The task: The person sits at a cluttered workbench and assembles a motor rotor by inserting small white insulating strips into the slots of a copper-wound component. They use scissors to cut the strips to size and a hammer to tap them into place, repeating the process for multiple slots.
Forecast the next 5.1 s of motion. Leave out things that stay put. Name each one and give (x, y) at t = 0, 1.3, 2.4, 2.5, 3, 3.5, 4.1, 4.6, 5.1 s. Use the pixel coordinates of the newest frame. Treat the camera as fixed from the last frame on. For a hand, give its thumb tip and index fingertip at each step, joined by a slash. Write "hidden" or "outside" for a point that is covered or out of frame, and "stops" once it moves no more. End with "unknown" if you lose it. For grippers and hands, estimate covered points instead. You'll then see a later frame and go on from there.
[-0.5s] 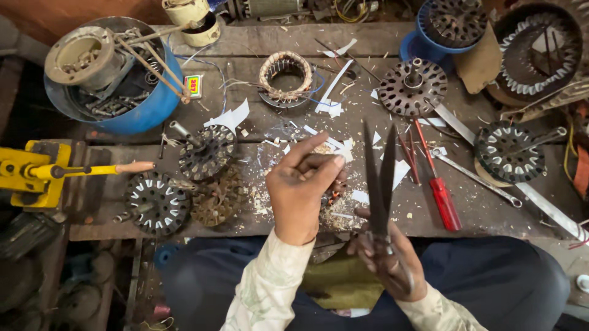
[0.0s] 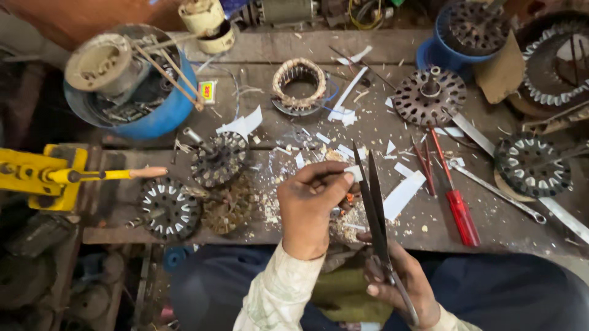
large metal scissors: (380, 241) (376, 246) (402, 213) (398, 205) (381, 183) (377, 193) stops
small white insulating paper piece: (353, 173) (344, 175) (337, 174) (336, 173) (340, 185) (380, 219) (407, 247) (414, 252) (413, 250)
left hand: (347, 180)/(343, 169) (336, 179)/(335, 171) (335, 181)/(333, 162) (331, 178)/(331, 162) (333, 192)/(331, 182) (372, 225)/(374, 216) (398, 246)/(397, 240) (405, 252)/(407, 245) (410, 247)/(407, 234)
right hand: (368, 293)/(363, 239) (365, 301)/(359, 251) (389, 241)/(413, 211) (394, 233)/(420, 206) (378, 208)/(381, 182) (389, 230)/(394, 218) (412, 255)/(417, 241) (416, 260)/(420, 249) (419, 248)/(423, 239)

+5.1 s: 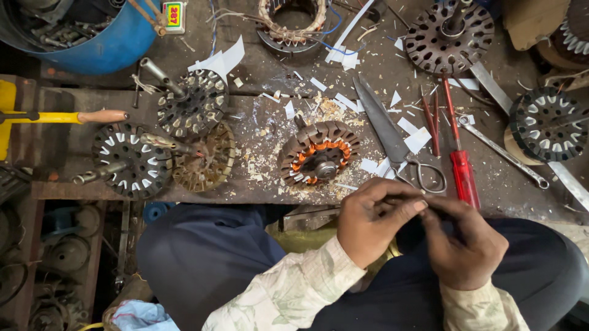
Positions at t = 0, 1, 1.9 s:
small white insulating paper piece: (421, 211) (421, 208) (343, 154)
left hand: (419, 208)/(416, 192) (411, 205)/(410, 199) (328, 169)/(323, 139)
right hand: (427, 209)/(435, 199) (421, 216)/(433, 206) (348, 167)/(352, 162)

